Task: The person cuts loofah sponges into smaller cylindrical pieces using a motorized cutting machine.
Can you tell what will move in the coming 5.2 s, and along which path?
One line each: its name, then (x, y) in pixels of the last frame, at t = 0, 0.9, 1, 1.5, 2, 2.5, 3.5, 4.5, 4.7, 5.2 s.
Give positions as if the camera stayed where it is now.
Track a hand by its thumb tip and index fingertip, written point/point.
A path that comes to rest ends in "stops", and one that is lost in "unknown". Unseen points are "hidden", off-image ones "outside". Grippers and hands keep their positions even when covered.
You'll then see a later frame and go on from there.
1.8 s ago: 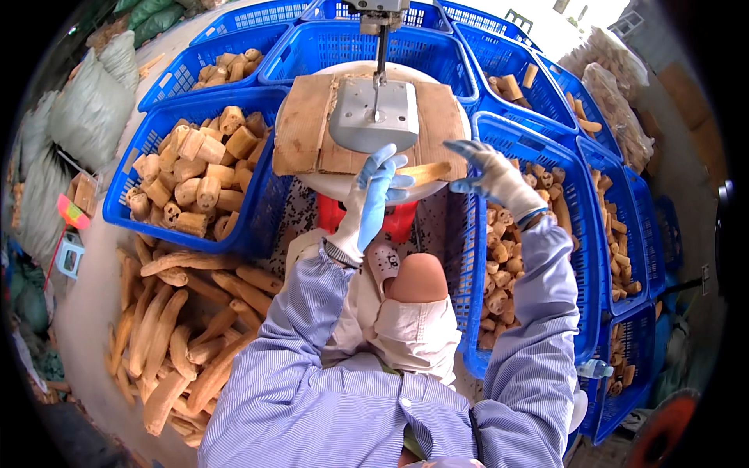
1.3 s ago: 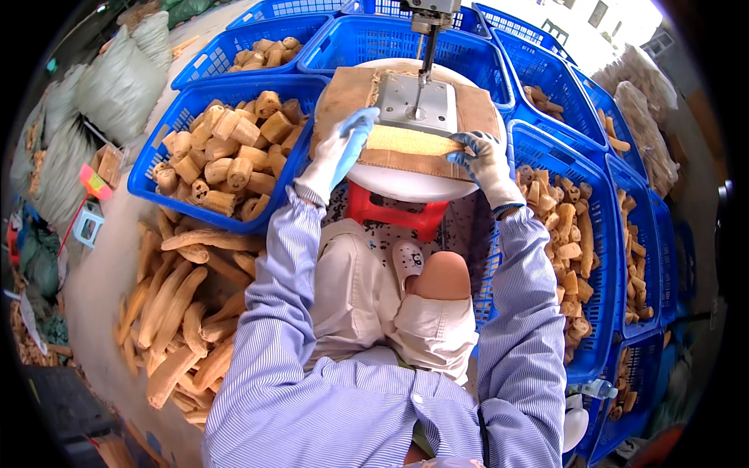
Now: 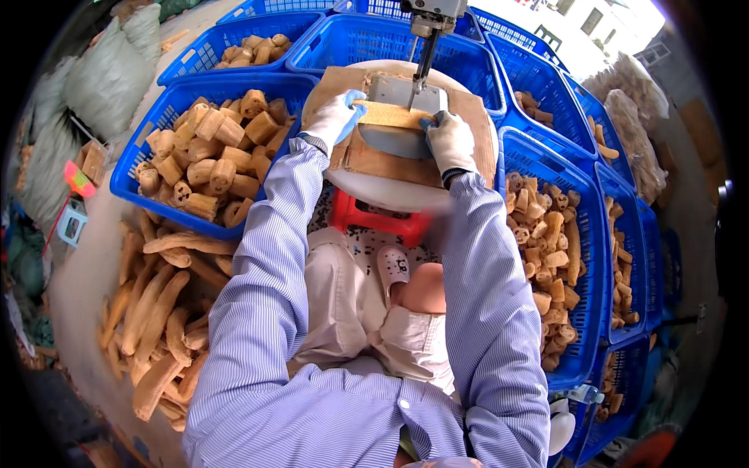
slim loofah section: (392, 116) (393, 112) (396, 110) (417, 186) (541, 350) (472, 340) hidden hidden hidden hidden
long loofah sponge: hidden hidden hidden hidden hidden hidden hidden (149, 304) (153, 301) (115, 317)
left hand: (363, 110)/(361, 97) (356, 99)/(352, 103) (358, 97)/(354, 100) (389, 180)/(389, 162) (492, 307)/(499, 286) (466, 333)/(482, 320) (307, 304)/(294, 299) (130, 325)/(117, 324) (147, 342)/(132, 336) (111, 391)/(108, 384)
right hand: (424, 122)/(437, 121) (420, 117)/(435, 122) (424, 117)/(437, 123) (525, 284)/(551, 272) (548, 371)/(570, 360) (493, 310)/(487, 293) (549, 306)/(556, 296) (427, 274)/(427, 254) (425, 272)/(424, 251) (398, 271)/(393, 252)

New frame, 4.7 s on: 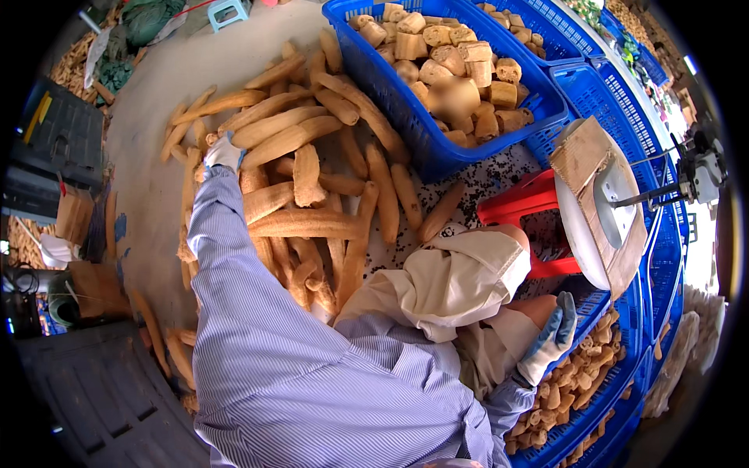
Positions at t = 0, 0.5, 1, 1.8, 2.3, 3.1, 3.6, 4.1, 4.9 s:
long loofah sponge: (279, 124) (255, 100) (570, 222) (616, 260) (621, 253) (623, 241) (610, 392) (611, 275) (607, 225)
left hand: (237, 150)/(225, 134) (166, 161)/(169, 152) (506, 195)/(521, 151) (599, 215)/(612, 197) (604, 201)/(612, 190) (610, 172)/(605, 164) (594, 373)/(611, 330) (609, 239)/(614, 221) (597, 181)/(600, 159)
right hand: (558, 309)/(567, 295) (549, 293)/(555, 278) (547, 301)/(582, 291) (599, 239)/(622, 218) (606, 228)/(627, 211) (618, 229)/(631, 218) (629, 357)/(632, 349) (606, 290)/(633, 262) (603, 232)/(625, 214)

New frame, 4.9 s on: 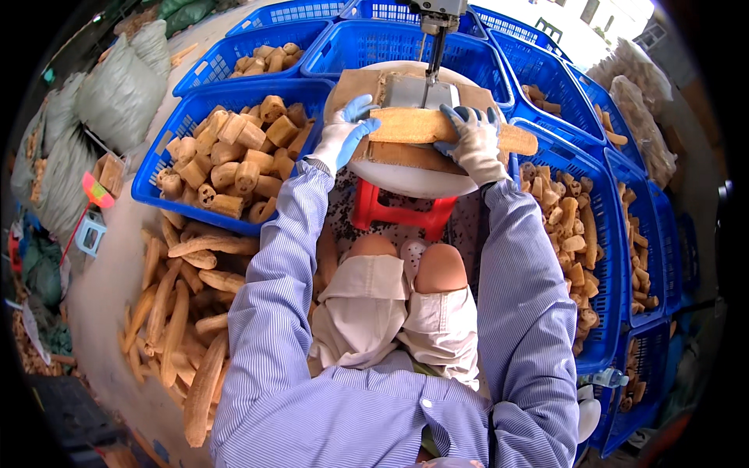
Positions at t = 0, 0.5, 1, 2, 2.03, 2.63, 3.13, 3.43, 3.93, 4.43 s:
long loofah sponge: (448, 128) (449, 117) (442, 107) (472, 140) (469, 139) (460, 123) (453, 110) (453, 105) (594, 210) (502, 181)
left hand: (380, 121)/(372, 99) (377, 110)/(381, 95) (372, 82)/(370, 88) (374, 126)/(363, 90) (387, 134)/(377, 98) (409, 123)/(409, 99) (411, 102)/(408, 87) (400, 89)/(393, 81) (543, 231)/(538, 221) (446, 149)/(454, 148)
right hand: (440, 142)/(442, 107) (439, 133)/(443, 99) (435, 112)/(454, 99) (452, 158)/(444, 117) (451, 157)/(443, 115) (439, 139)/(435, 104) (437, 121)/(446, 98) (436, 115)/(443, 100) (577, 195)/(572, 174) (552, 189)/(544, 170)

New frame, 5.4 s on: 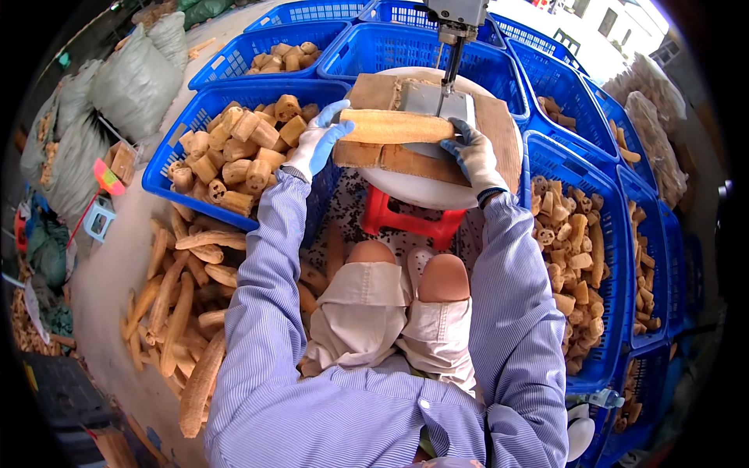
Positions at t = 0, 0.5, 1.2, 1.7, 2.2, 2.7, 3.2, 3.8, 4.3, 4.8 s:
long loofah sponge: (396, 126) (388, 123) (389, 107) (334, 125) (431, 157) (490, 232) (496, 236) (487, 211) (498, 230) (474, 224)
small loofah end stub: hidden hidden (444, 111) (561, 225) hidden hidden hidden hidden hidden hidden
left hand: (351, 124)/(349, 106) (344, 108)/(345, 99) (348, 83)/(343, 94) (315, 146)/(337, 163) (392, 176)/(412, 190) (445, 200)/(452, 222) (461, 212)/(454, 223) (446, 199)/(463, 225) (458, 207)/(453, 218) (449, 206)/(441, 193)
right hand: (439, 142)/(447, 121) (438, 139)/(443, 126) (447, 117)/(447, 116) (562, 244)/(557, 237) (540, 264)/(537, 246) (536, 245)/(529, 229) (535, 249)/(525, 240) (526, 261)/(520, 258) (539, 248)/(531, 242) (514, 243)/(514, 242)

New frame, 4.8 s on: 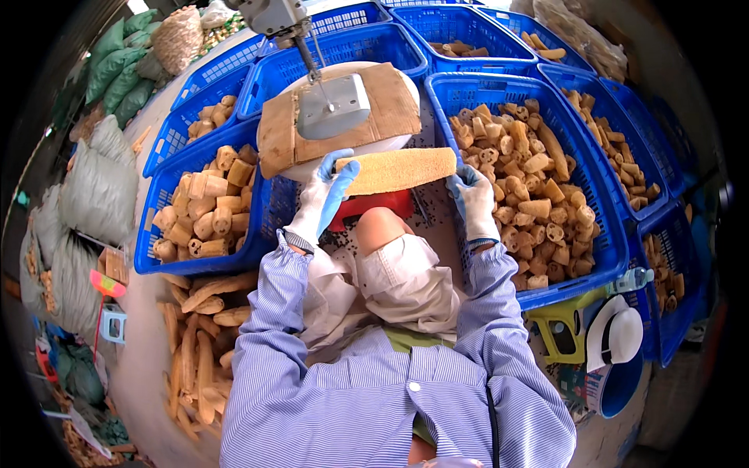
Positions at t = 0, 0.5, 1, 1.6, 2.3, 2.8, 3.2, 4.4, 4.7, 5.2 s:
long loofah sponge: (396, 171) (344, 143) (342, 153) (257, 170) (327, 143) (332, 118) stops
left hand: (354, 163)/(352, 158) (294, 153)/(303, 145) (286, 155)/(308, 166) (260, 204)/(282, 199) (287, 163)/(285, 147) (298, 139)/(293, 117) (298, 143)/(289, 118) (299, 134)/(286, 114) (303, 134)/(289, 111) (306, 139)/(290, 113)
right hand: (449, 171)/(448, 172) (413, 122)/(424, 108) (394, 105)/(388, 125) (382, 153)/(370, 159) (362, 144)/(367, 91) (360, 120)/(368, 92) (359, 123)/(360, 94) (355, 119)/(359, 97) (359, 119)/(360, 94) (361, 126)/(362, 96)

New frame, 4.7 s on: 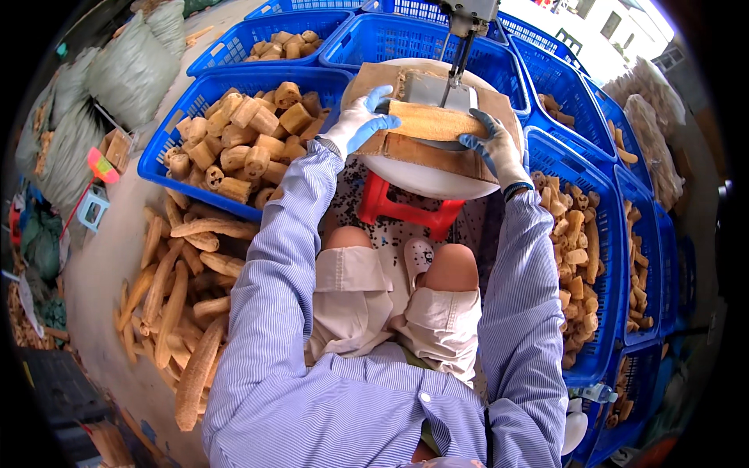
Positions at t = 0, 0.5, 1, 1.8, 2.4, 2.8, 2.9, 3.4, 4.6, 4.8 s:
long loofah sponge: (437, 123) (435, 127) (432, 121) (433, 106) (455, 107) (476, 113) (484, 124) (474, 143) (421, 118) (421, 115)
cylindrical loofah piece: hidden hidden hidden hidden (418, 97) (348, 62) (280, 53) (267, 23) hidden hidden
left hand: (399, 123)/(391, 89) (399, 130)/(393, 92) (397, 128)/(393, 87) (403, 93)/(403, 82) (401, 79)/(391, 86) (323, 84)/(308, 73) (268, 89)/(232, 82) (326, 76)/(311, 55) (411, 110)/(408, 97) (407, 104)/(407, 97)
right hand: (459, 139)/(469, 113) (454, 145)/(470, 116) (452, 143)/(463, 109) (452, 117)/(466, 102) (454, 100)/(463, 102) (488, 107)/(479, 115) (499, 116)/(484, 130) (487, 152)/(484, 141) (442, 131)/(446, 126) (443, 126)/(446, 123)

